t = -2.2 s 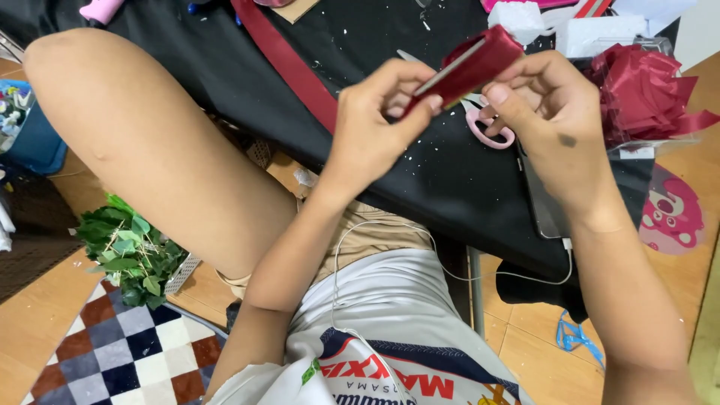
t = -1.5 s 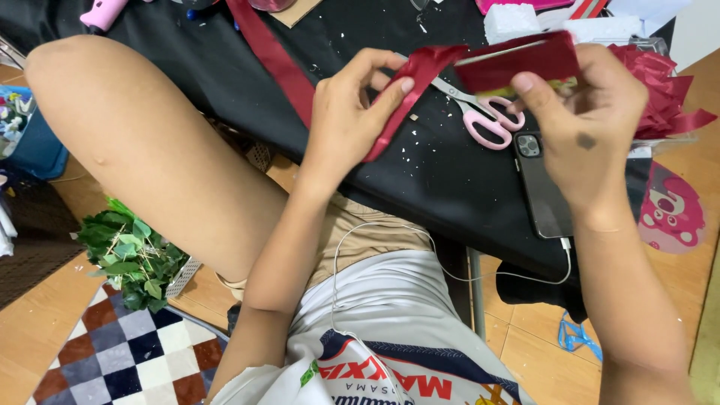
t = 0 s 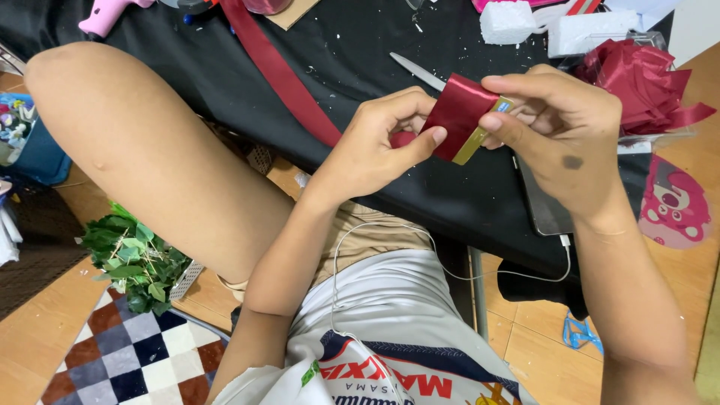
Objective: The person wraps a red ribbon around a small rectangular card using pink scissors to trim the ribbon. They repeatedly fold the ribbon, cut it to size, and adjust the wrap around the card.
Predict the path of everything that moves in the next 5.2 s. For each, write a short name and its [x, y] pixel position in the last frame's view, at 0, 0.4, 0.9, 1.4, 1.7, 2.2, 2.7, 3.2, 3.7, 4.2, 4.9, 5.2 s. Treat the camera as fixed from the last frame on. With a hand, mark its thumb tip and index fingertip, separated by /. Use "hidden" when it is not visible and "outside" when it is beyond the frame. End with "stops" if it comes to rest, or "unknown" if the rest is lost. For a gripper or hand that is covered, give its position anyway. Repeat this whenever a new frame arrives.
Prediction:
gold plastic card: [470, 121] [484, 103] [445, 72] [371, 97] [364, 77] [344, 60] [380, 73] [400, 95] [388, 91] [394, 96] stops
pink-handled scissors: [456, 92] [456, 92] [456, 92] [473, 92] [515, 44] [455, 156] [465, 149] [447, 136] [428, 134] [426, 137] [422, 138] [424, 146]
long red satin ribbon: [306, 108] [306, 109] [276, 93] stops
bunch of red ribbon pieces: [457, 117] [473, 99] [432, 67] [363, 70] [355, 56] [331, 43] [376, 66] [404, 92] [392, 87] [398, 95] stops
left hand: [444, 130]/[450, 129] [452, 139]/[470, 109] [421, 106]/[433, 85] [383, 139]/[393, 120] [379, 115]/[385, 97] [368, 92]/[376, 94] [374, 82]/[378, 73] [389, 93]/[398, 89] [379, 85]/[387, 78] [382, 91]/[388, 88] [378, 92]/[388, 94] [378, 88]/[388, 84]
right hand: [485, 120]/[491, 83] [506, 87]/[518, 59] [521, 96]/[504, 72] [494, 112]/[481, 94] [507, 98]/[501, 33] [483, 223]/[439, 168] [485, 214]/[436, 147] [478, 200]/[429, 156] [459, 204]/[422, 155] [456, 209]/[419, 158] [441, 212]/[421, 145] [467, 212]/[412, 152]

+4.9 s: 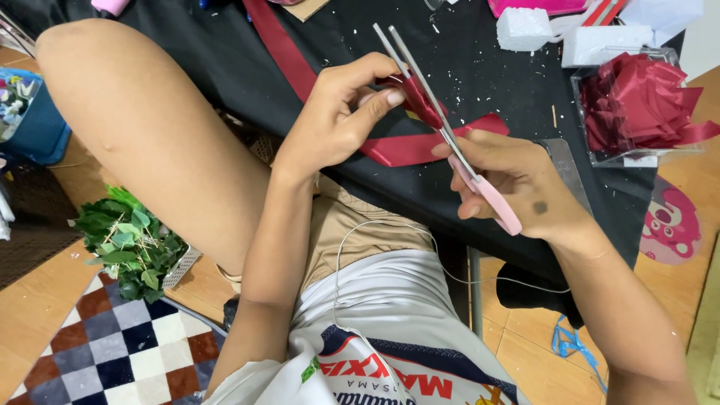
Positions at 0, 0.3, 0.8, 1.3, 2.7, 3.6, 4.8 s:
gold plastic card: [413, 99] [413, 96] [392, 76] [395, 79] [404, 98] [423, 113] [433, 68]
pink-handled scissors: [450, 137] [461, 144] [456, 136] [453, 135] [445, 139] [456, 141] [493, 75]
bunch of red ribbon pieces: [420, 99] [419, 96] [397, 78] [398, 81] [410, 101] [428, 113] [427, 60]
left hand: [400, 89]/[410, 92] [400, 85]/[410, 82] [376, 72]/[386, 57] [385, 68]/[398, 64] [389, 83]/[405, 78] [401, 102]/[418, 103] [407, 87]/[417, 70]
right hand: [454, 214]/[438, 146] [487, 214]/[429, 152] [469, 209]/[444, 143] [467, 201]/[449, 141] [452, 206]/[435, 148] [464, 210]/[470, 156] [503, 110]/[535, 74]

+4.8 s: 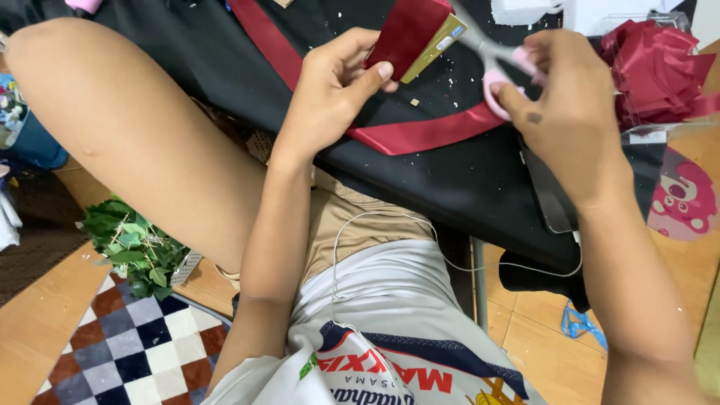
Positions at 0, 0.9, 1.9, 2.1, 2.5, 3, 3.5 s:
gold plastic card: [419, 43] [439, 87] [440, 90] [438, 82] [433, 66] [462, 102] [456, 108]
pink-handled scissors: [486, 47] [474, 67] stops
bunch of red ribbon pieces: [407, 34] [433, 93] [444, 107] [446, 111] [664, 43] [665, 55] [665, 55]
bunch of red ribbon pieces: hidden [448, 60] [448, 58] [451, 47] [442, 26] [482, 68] [477, 74]
left hand: [392, 66]/[401, 46] [414, 114]/[436, 97] [422, 92]/[429, 92] [415, 74]/[423, 80] [404, 62]/[420, 59] [432, 94]/[445, 89] [427, 101]/[448, 70]
right hand: [498, 85]/[531, 44] [454, 96]/[448, 69] [481, 104]/[450, 96] [462, 109]/[451, 103] [685, 29]/[691, 34] [545, 63]/[534, 38] [498, 80]/[489, 110]

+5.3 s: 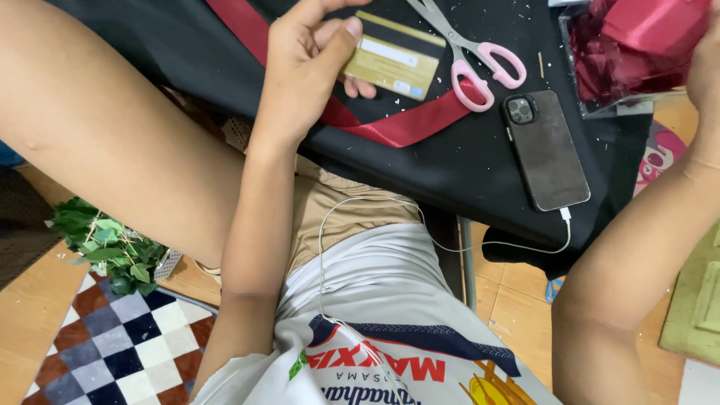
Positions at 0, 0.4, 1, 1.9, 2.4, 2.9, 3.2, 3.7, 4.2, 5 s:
gold plastic card: [393, 55] [381, 27] [466, 127] [388, 35] [408, 64] [435, 114] [456, 129] [465, 137] [459, 127] [458, 113]
pink-handled scissors: [456, 40] [456, 40] [467, 29] [484, 20] stops
long red satin ribbon: [336, 114] [336, 114] [336, 114] [382, 125] [314, 75] [329, 83] [341, 79] [352, 85] [338, 85] [327, 88]
left hand: [356, 20]/[369, 1] [356, 25]/[348, 14] [426, 133]/[434, 139] [397, 32]/[415, 31] [413, 41]/[414, 40] [453, 102]/[447, 111] [465, 125]/[432, 148] [473, 133]/[445, 147] [461, 122]/[479, 31] [464, 108]/[459, 106]

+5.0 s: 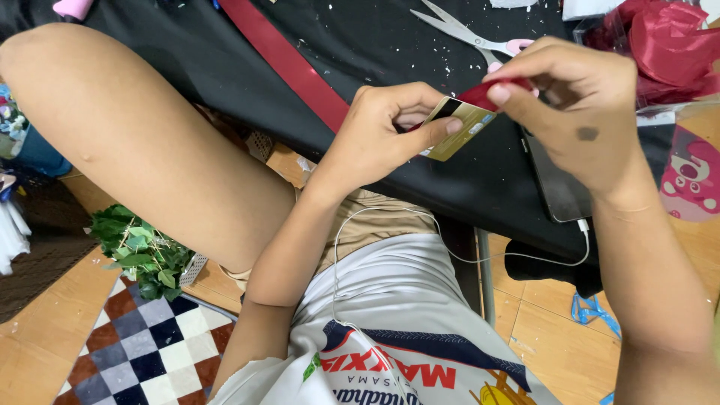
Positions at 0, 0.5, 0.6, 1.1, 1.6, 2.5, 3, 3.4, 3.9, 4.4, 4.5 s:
gold plastic card: [453, 128] [447, 125] [438, 121] [426, 108] [398, 90] [421, 95] [451, 95] [468, 81] [496, 83] [480, 45] [489, 53]
pink-handled scissors: [479, 43] [479, 43] [479, 43] [479, 46] [487, 50] [447, 38] stops
long red satin ribbon: [331, 109] [320, 105] [316, 101] [304, 95] [281, 82] [305, 99] [326, 96] [334, 98] [317, 94] [306, 102] [314, 108]
left hand: [458, 124]/[455, 122] [449, 114]/[441, 116] [440, 106]/[446, 97] [426, 87]/[425, 95] [395, 70]/[403, 47] [417, 79]/[403, 92] [447, 100]/[456, 70] [458, 111]/[456, 59] [441, 138]/[466, 122] [434, 95]/[455, 99] [445, 97]/[463, 97]
right hand: [490, 86]/[492, 78] [517, 64]/[515, 40] [519, 93]/[517, 54] [507, 82]/[517, 49] [536, 75]/[518, 33] [488, 60]/[474, 47] [469, 73]/[453, 65] [483, 71]/[472, 62] [482, 108]/[471, 118] [501, 84]/[540, 18] [479, 92]/[475, 65]

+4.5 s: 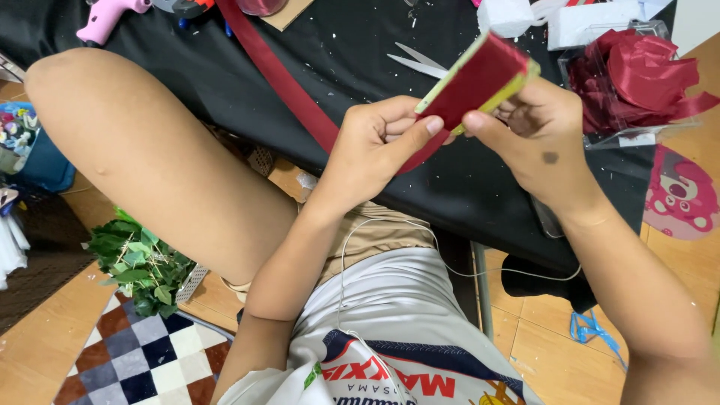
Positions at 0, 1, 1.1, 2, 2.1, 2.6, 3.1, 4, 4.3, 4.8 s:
gold plastic card: [477, 83] [461, 80] [470, 87] [463, 102] [464, 86] [468, 105] [461, 104] [470, 109] [461, 94] [474, 95]
long red satin ribbon: [321, 129] [323, 114] [327, 117] [332, 111] [326, 117] [340, 112] [331, 124] [333, 108] stops
left hand: [438, 121]/[455, 121] [434, 123]/[450, 102] [439, 127]/[459, 108] [447, 140]/[465, 123] [439, 129]/[462, 108] [441, 166]/[465, 96] [443, 136]/[465, 97] [445, 124]/[460, 92] [457, 141]/[466, 113] [449, 124]/[465, 110]
right hand: [469, 117]/[465, 93] [476, 111]/[475, 69] [465, 111]/[449, 94] [473, 88]/[468, 98] [483, 101]/[489, 70] [504, 97]/[480, 97] [474, 110]/[488, 109] [483, 111]/[492, 112] [480, 108]/[475, 115] [503, 97]/[503, 98]

